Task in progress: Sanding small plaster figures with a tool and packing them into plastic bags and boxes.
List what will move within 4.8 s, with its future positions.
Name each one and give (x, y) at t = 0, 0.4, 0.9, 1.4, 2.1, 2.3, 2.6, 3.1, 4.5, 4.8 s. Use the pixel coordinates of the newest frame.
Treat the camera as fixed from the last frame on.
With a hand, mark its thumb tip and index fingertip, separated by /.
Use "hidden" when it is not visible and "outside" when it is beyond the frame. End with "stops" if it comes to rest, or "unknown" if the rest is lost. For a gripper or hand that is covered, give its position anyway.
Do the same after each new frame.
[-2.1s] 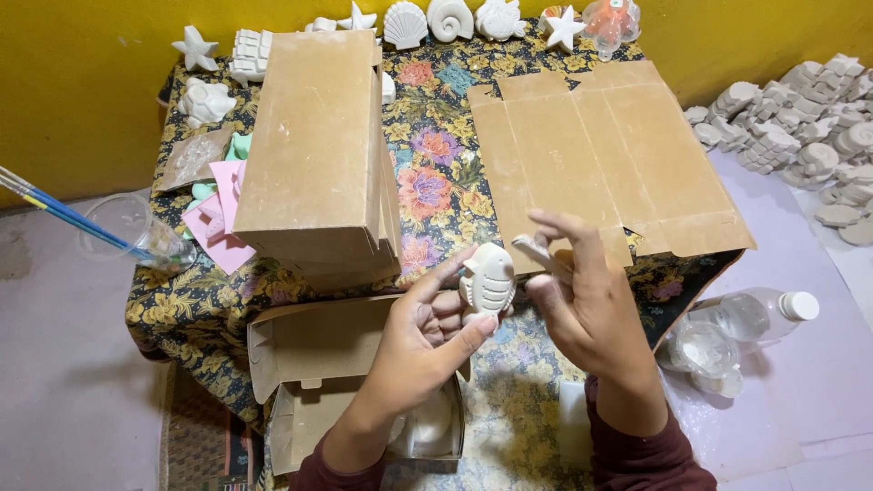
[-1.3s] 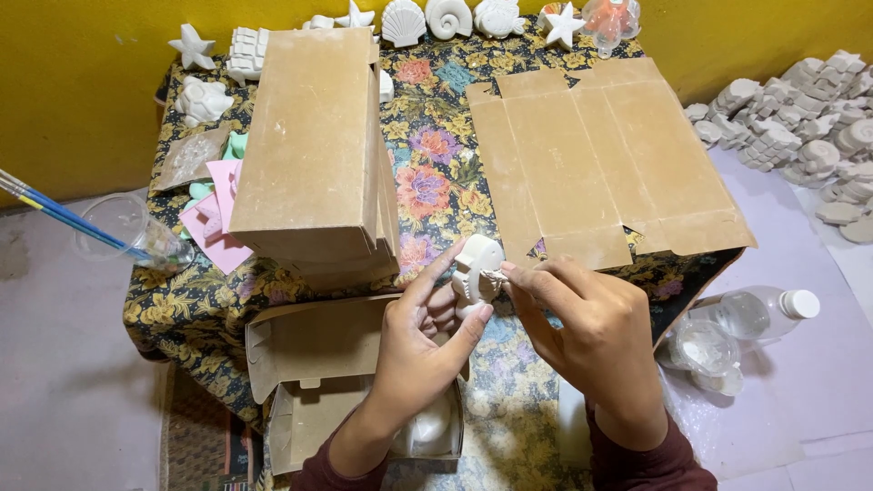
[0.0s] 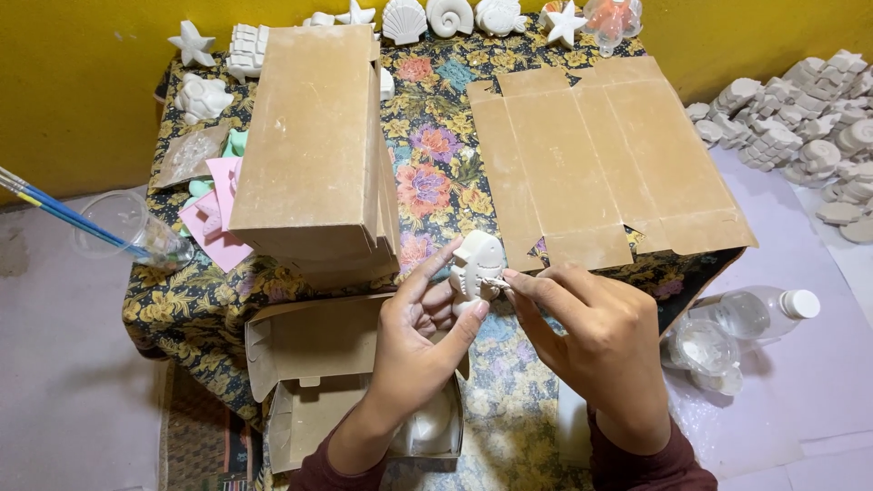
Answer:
thin white sanding stick: (506, 284) (521, 271) (501, 286) (517, 281) (503, 297) (527, 276) (523, 269) (519, 273) (494, 288) (513, 273)
right hand: (513, 283)/(515, 284) (527, 275)/(523, 265) (509, 287)/(503, 283) (523, 281)/(532, 284) (511, 298)/(509, 291) (537, 282)/(533, 271) (532, 279)/(531, 268) (528, 288)/(522, 264) (514, 302)/(501, 285) (520, 286)/(519, 268)

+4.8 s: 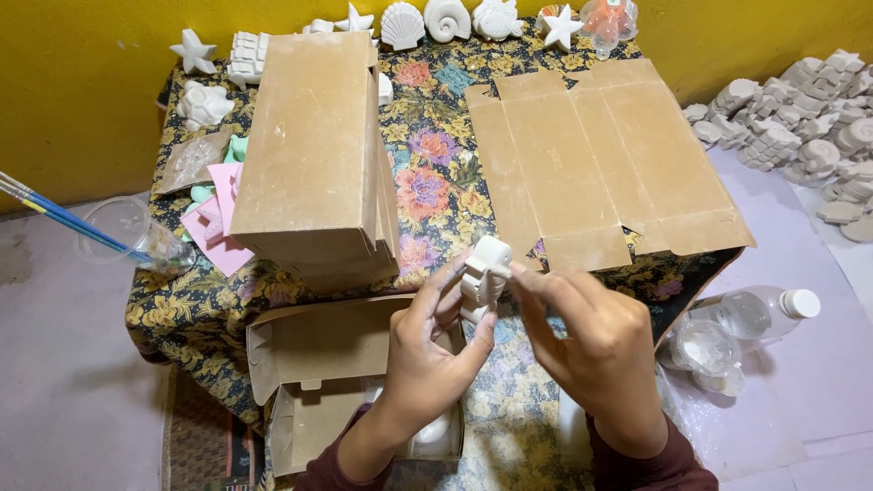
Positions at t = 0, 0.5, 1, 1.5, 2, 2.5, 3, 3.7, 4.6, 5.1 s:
white plaster fish figure: (484, 276) (487, 276) (488, 282) (482, 278) (484, 284) (465, 268) (455, 283) (449, 284) (451, 288) (450, 294)
thin white sanding stick: (509, 274) (506, 276) (503, 293) (505, 264) (499, 286) (496, 303) (502, 303) (501, 310) stops
left hand: (493, 318)/(469, 250) (495, 320)/(473, 254) (490, 331)/(473, 267) (485, 326)/(464, 261) (462, 300)/(468, 262) (458, 299)/(441, 251) (477, 315)/(453, 240) (472, 313)/(446, 240) (481, 319)/(451, 252) (484, 325)/(447, 265)
right hand: (516, 287)/(515, 269) (516, 292)/(514, 273) (514, 304)/(510, 292) (518, 275)/(508, 254) (523, 299)/(499, 283) (509, 304)/(501, 298) (516, 307)/(507, 300) (523, 312)/(506, 303) (520, 313)/(511, 306) (517, 318)/(508, 308)

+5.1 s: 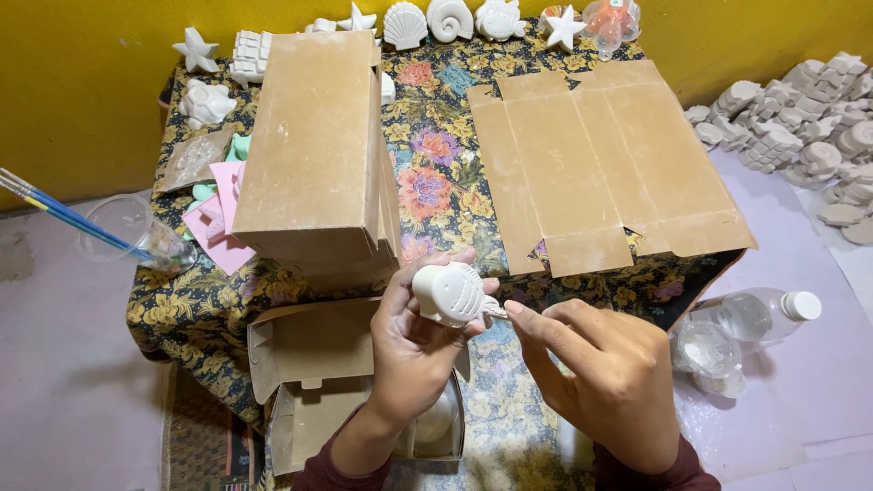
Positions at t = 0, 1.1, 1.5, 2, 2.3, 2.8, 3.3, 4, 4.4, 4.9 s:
white plaster fish figure: (452, 293) (451, 294) (456, 281) (475, 283) (477, 283) (477, 284) (480, 286) (476, 284) (485, 287) (485, 286)
thin white sanding stick: (503, 314) (504, 323) (546, 299) (510, 313) (512, 312) (508, 315) (516, 309) (520, 299) (512, 306) (526, 297)
left hand: (485, 324)/(448, 264) (483, 326)/(446, 263) (462, 311)/(467, 248) (463, 309)/(483, 255) (467, 310)/(486, 277) (471, 312)/(482, 267) (476, 315)/(497, 284) (470, 311)/(486, 272) (481, 316)/(505, 288) (477, 312)/(493, 265)
right hand: (518, 318)/(509, 307) (524, 332)/(512, 316) (555, 308)/(553, 289) (525, 314)/(520, 311) (530, 312)/(522, 312) (524, 318)/(514, 311) (531, 308)/(527, 307) (534, 298)/(532, 299) (527, 303)/(522, 303) (541, 298)/(538, 296)

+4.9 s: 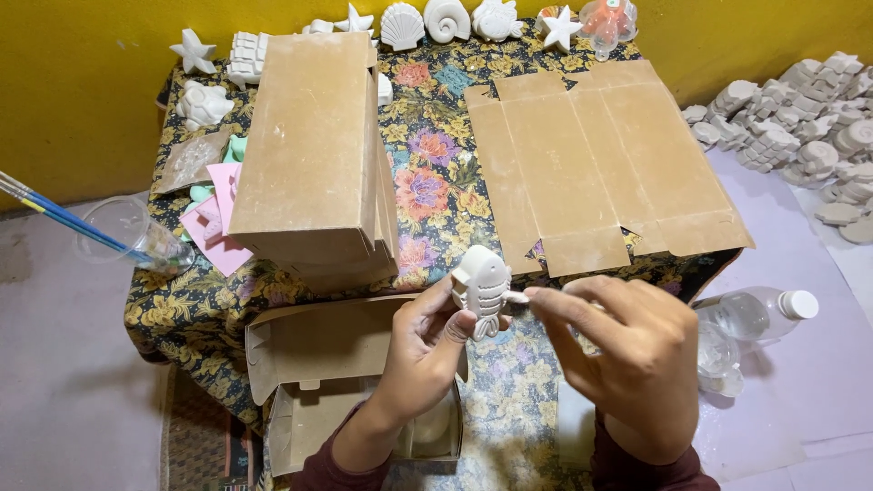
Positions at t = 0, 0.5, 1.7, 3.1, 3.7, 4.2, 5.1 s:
thin white sanding stick: (522, 297) (524, 294) (514, 301) (507, 297) (501, 299) (498, 306) (502, 277)
left hand: (473, 312)/(490, 266) (477, 318)/(496, 278) (487, 318)/(500, 269) (469, 305)/(489, 272) (467, 302)/(490, 279) (460, 298)/(467, 256) (466, 297)/(474, 262)
right hand: (538, 298)/(535, 297) (540, 294)/(534, 292) (528, 301)/(524, 300) (521, 305)/(510, 293) (512, 303)/(504, 296) (506, 307)/(507, 305) (506, 287)/(499, 272)

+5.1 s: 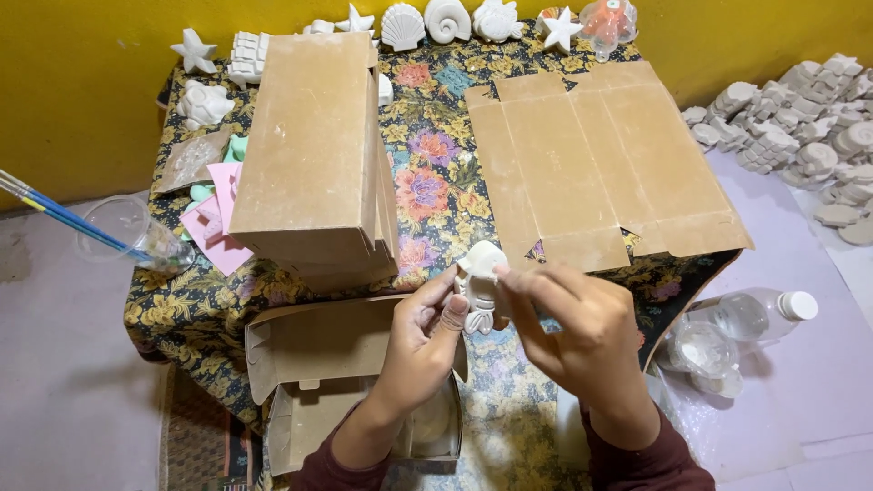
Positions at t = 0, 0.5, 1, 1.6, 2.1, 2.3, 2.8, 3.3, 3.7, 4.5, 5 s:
white plaster fish figure: (482, 282) (490, 300) (470, 302) (475, 309) (459, 289) (446, 286) (478, 305) (568, 400) (517, 389) (508, 387) (508, 387)
thin white sanding stick: (502, 277) (544, 250) (500, 294) (512, 276) (470, 317) (498, 294) (512, 313) (522, 328) (528, 336) stops
clear plastic bag: hidden hidden hidden hidden hidden hidden (617, 435) (617, 435) (617, 435) (601, 434) (629, 403)
left hand: (466, 297)/(474, 262) (463, 296)/(496, 272) (446, 285)/(483, 295) (453, 291)/(493, 285) (434, 276)/(476, 288) (436, 276)/(469, 275) (451, 313)/(477, 280) (591, 466)/(569, 419) (513, 461)/(510, 429) outside/(583, 475) (627, 479)/(594, 419)
right hand: (506, 288)/(499, 272) (543, 256)/(547, 247) (512, 295)/(503, 286) (515, 284)/(520, 283) (479, 321)/(480, 316) (508, 303)/(499, 302) (511, 342)/(494, 324) (570, 394)/(536, 347) (533, 400)/(524, 380) (597, 425)/(594, 411) (681, 402)/(671, 414)

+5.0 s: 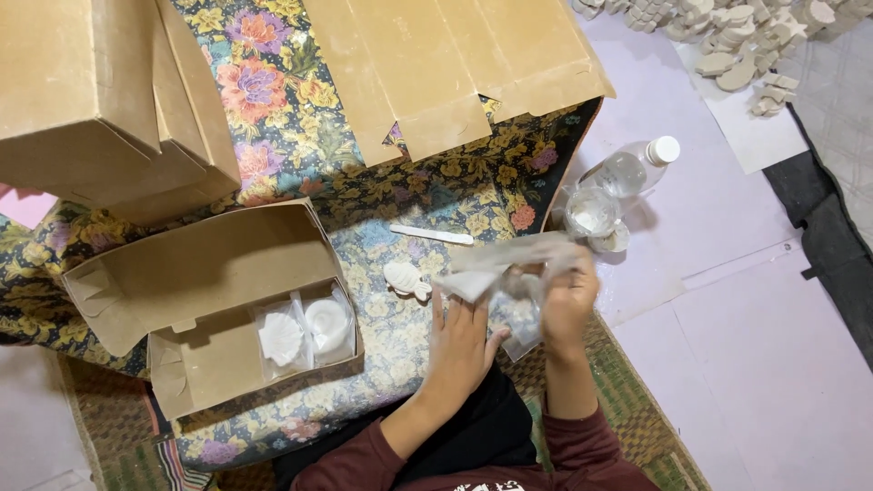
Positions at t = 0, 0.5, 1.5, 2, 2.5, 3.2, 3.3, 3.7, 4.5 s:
white plaster fish figure: (405, 280) (405, 280) (405, 280) (405, 280) (405, 280) (405, 280) (405, 280) (405, 280) (387, 312)
clear plastic bag: (507, 265) (472, 280) (322, 343) (316, 363) (306, 354) (308, 355) (300, 354) (273, 360) (259, 358)
left hand: (513, 331)/(485, 289) (443, 343)/(470, 289) (326, 353)/(331, 360) (336, 376)/(318, 368) (334, 344)/(313, 339) (322, 355)/(325, 350) (324, 359)/(334, 358) (285, 358)/(296, 359) (274, 354)/(268, 354)
right hand: (552, 252)/(543, 265) (514, 296)/(502, 323) (423, 274)/(395, 284) (379, 328)/(381, 323) (395, 304)/(387, 284) (385, 330)/(389, 330) (358, 340)/(343, 342) (374, 332)/(372, 312) (374, 334)/(373, 297)

